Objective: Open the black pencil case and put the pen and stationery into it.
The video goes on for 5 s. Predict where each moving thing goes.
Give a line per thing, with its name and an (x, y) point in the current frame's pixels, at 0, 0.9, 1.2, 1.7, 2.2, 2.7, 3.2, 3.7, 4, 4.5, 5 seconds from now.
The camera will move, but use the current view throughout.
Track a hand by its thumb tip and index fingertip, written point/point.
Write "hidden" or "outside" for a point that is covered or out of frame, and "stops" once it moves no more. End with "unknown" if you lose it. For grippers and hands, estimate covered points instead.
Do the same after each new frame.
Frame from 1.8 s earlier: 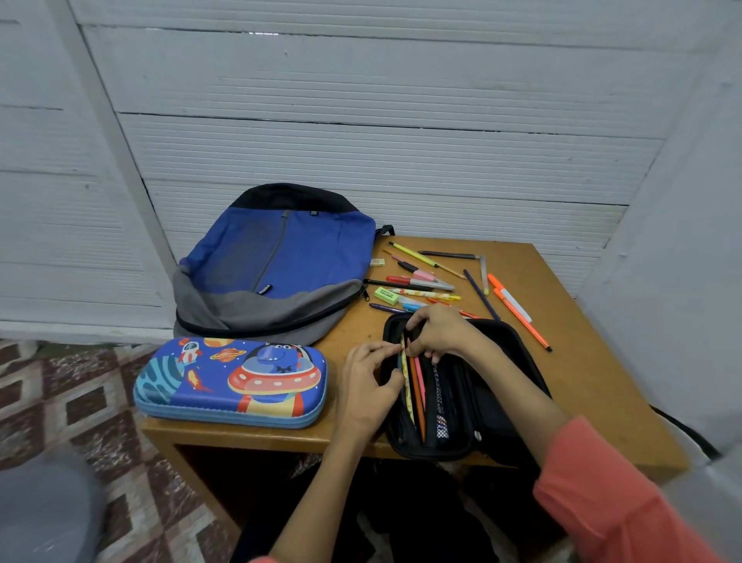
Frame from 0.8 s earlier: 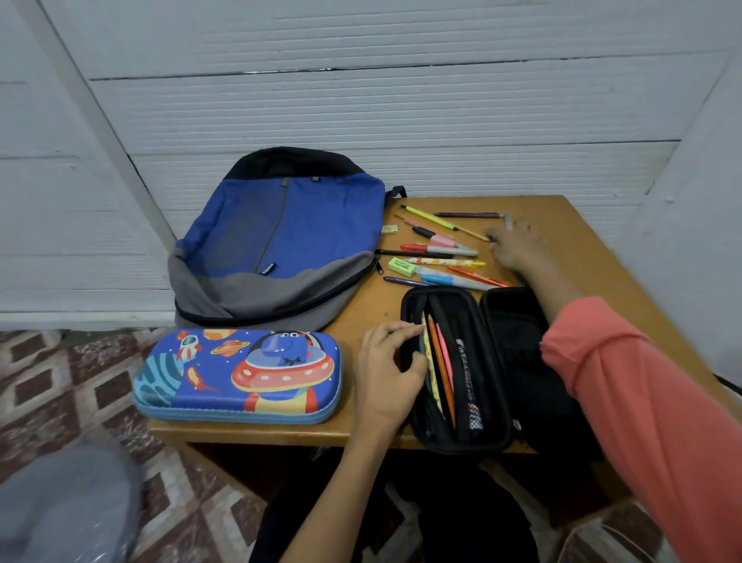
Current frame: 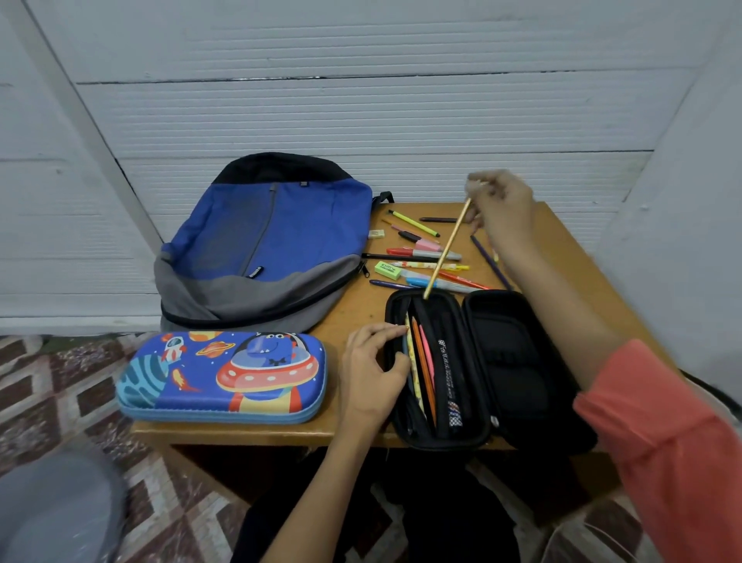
tan yellow pencil: (448, 247) (422, 377) (422, 373) (422, 373) (422, 373) (422, 373) (422, 373) (422, 373) (422, 373) hidden hidden
orange and pink pencil: (394, 228) (394, 228) (394, 228) (394, 228) (430, 241) (452, 250) (484, 238) (432, 323) (423, 363) (418, 367) (414, 373)
right hand: (471, 185)/(468, 182) (409, 321)/(401, 295) (459, 248)/(451, 245) (446, 244)/(425, 233) (453, 247)/(449, 242) (471, 270)/(477, 263) (493, 239)/(496, 231) (426, 287)/(420, 288) (409, 334)/(408, 317) (410, 332)/(409, 316) (406, 327)/(406, 317)

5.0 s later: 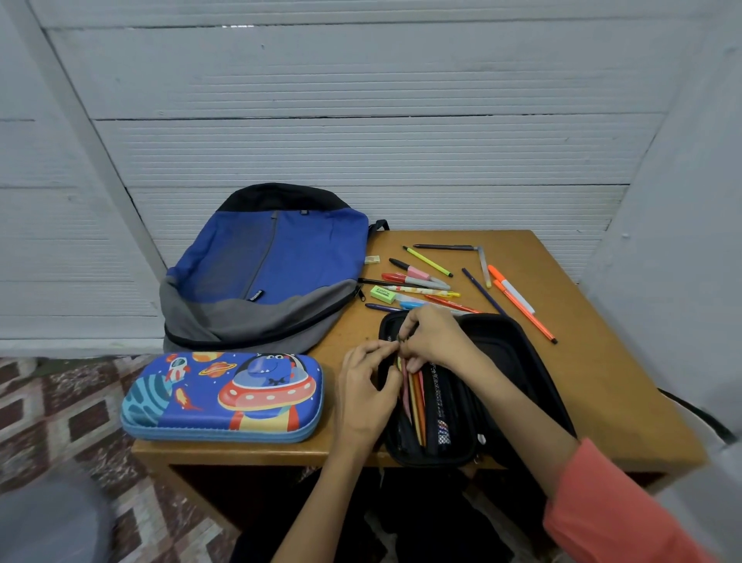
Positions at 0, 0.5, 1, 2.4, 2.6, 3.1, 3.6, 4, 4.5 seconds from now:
pink striped pencil: hidden hidden (428, 296) (417, 292) (415, 290) (416, 277) (434, 255) (405, 379) (407, 381)
right hand: (400, 349)/(400, 339) (400, 353)/(400, 345) (454, 286)/(441, 285) (429, 280)/(430, 281) (425, 280)/(432, 283) (434, 275)/(434, 282) (453, 253)/(447, 246) (406, 341)/(402, 341) (437, 314)/(434, 311)

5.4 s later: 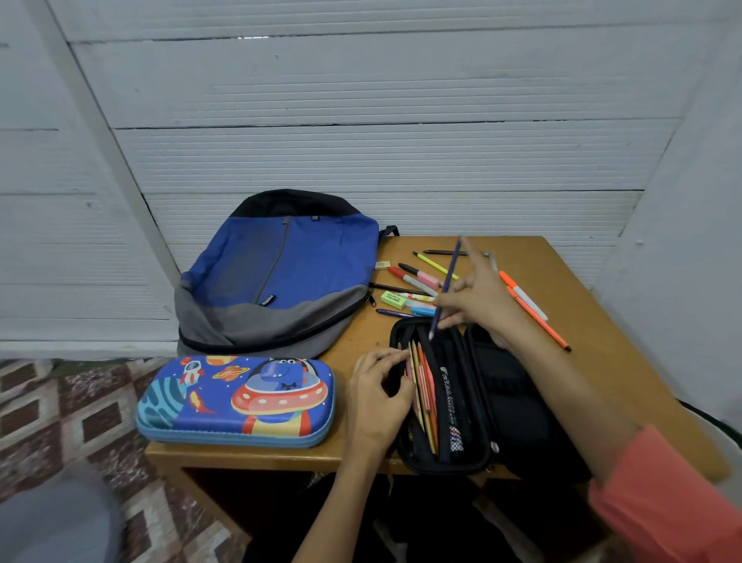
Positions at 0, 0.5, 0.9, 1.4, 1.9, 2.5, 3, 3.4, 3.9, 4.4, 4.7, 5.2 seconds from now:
dark blue pencil: (445, 288) (418, 362) (422, 400) stops
neon orange pen: (538, 318) (538, 318) (538, 318) (538, 318) (533, 315) (545, 296) (429, 397) stops
red-orange pen with white end: (444, 300) (444, 300) (444, 300) (444, 300) (444, 300) (444, 300) (444, 300) (444, 300) (450, 314) (449, 302) (458, 277) (424, 369)
right hand: (435, 304)/(464, 237) (414, 380)/(412, 300) (420, 385)/(412, 361) (428, 366)/(425, 341) (556, 336)/(556, 341) (581, 268)/(587, 262) (408, 342)/(418, 333) (420, 351)/(413, 340) (470, 301)/(463, 303) (490, 300)/(484, 303) (465, 273)/(475, 252) (419, 336)/(420, 307)

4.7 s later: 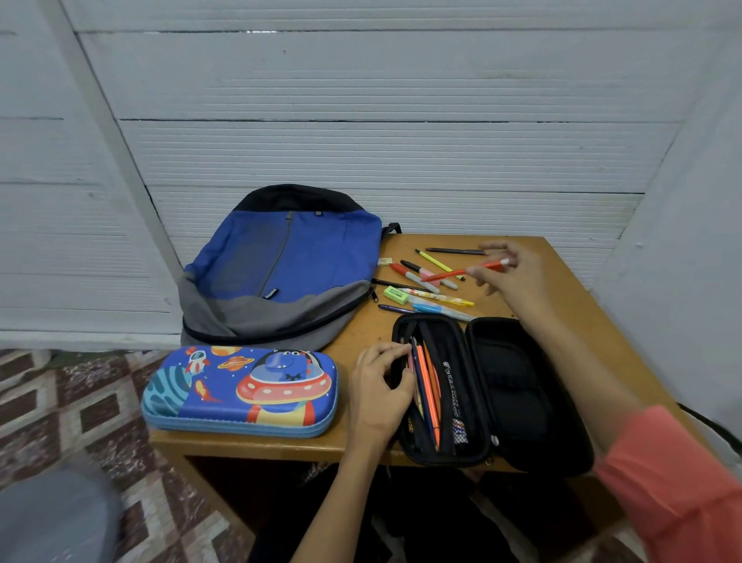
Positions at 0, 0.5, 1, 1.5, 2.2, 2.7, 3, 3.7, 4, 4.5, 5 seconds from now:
red-orange pen with white end: (466, 270) (434, 354) (433, 388) stops
left hand: (406, 365)/(410, 343) (408, 365)/(410, 343) (409, 365)/(411, 342) (408, 365)/(411, 341) (408, 364)/(411, 341) (407, 366)/(411, 343) (407, 365)/(411, 341) (408, 365)/(411, 342) (408, 366)/(411, 342) (408, 365)/(416, 342) (414, 369)/(433, 358)
right hand: (468, 270)/(478, 249) (422, 331)/(423, 302) (426, 348)/(425, 352) (432, 374)/(418, 350) (429, 345)/(428, 333) (427, 350)/(422, 339) (427, 335)/(418, 336) (427, 339)/(437, 344) (417, 336)/(432, 340) (434, 331)/(440, 334) (432, 333)/(440, 334)

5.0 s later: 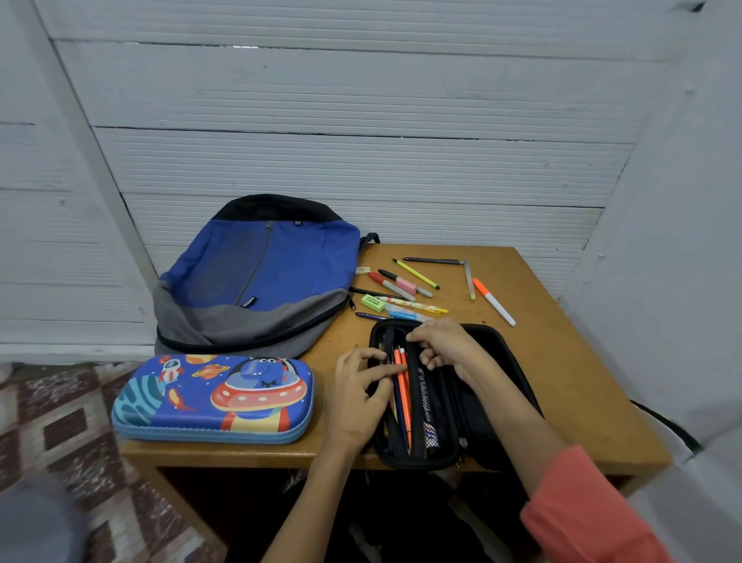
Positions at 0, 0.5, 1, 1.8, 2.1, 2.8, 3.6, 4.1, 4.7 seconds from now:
neon yellow pen: (416, 274) (416, 274) (416, 274) (416, 274) (422, 280) (455, 272) (392, 382) (393, 399) (387, 397)
left hand: (388, 374)/(407, 363) (382, 370)/(390, 347) (382, 372)/(388, 347) (382, 373)/(390, 349) (384, 373)/(390, 349) (384, 372)/(388, 348) (381, 369)/(385, 346) (388, 367)/(390, 341) (391, 366)/(391, 341)
right hand: (406, 339)/(413, 340) (407, 340)/(412, 344) (402, 339)/(410, 346) (451, 289)/(443, 279) (447, 293)/(447, 297) (481, 238)/(483, 237) (394, 340)/(390, 332) (382, 364)/(385, 345) (387, 370)/(386, 365)

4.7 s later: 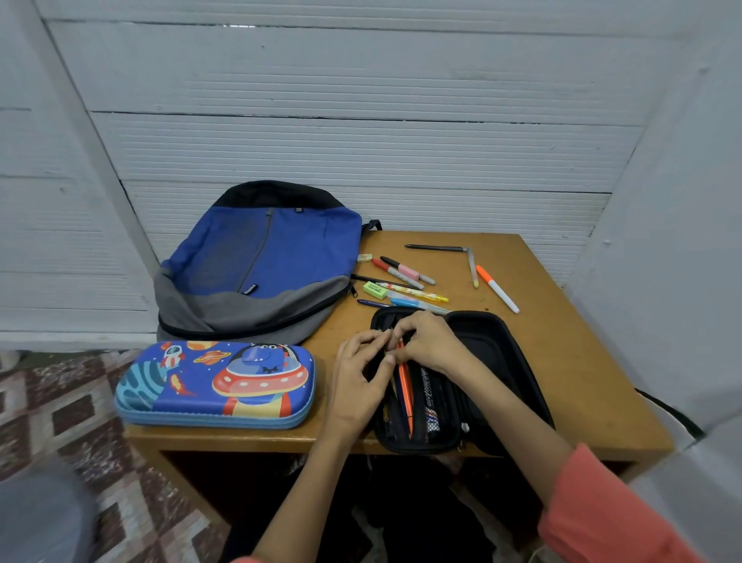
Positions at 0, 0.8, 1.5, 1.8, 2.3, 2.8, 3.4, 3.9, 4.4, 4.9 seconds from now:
black pencil case: (456, 382) (456, 382) (456, 382) (456, 382) (456, 382) (452, 380) (415, 390) (415, 396) stops
neon yellow pen: (388, 383) (385, 358) (385, 358) (385, 358) hidden hidden hidden hidden hidden hidden
black pencil: (381, 281) (381, 281) (381, 281) (381, 281) (381, 281) (381, 281) (381, 281) (381, 281) (384, 278) (396, 277)
left hand: (392, 353)/(393, 328) (389, 359)/(389, 326) (391, 361)/(393, 335) (391, 363)/(395, 337) (388, 350)/(390, 330) (427, 361)/(417, 328) (381, 369)/(379, 336) (407, 350)/(409, 328) stops
right hand: (389, 357)/(388, 351) (398, 357)/(402, 344) (400, 348)/(403, 344) (400, 354)/(400, 349) (469, 356)/(456, 341) (486, 395)/(483, 360) (444, 410)/(452, 369) (441, 327)/(445, 331) (416, 277)/(408, 279) (422, 284)/(425, 283)

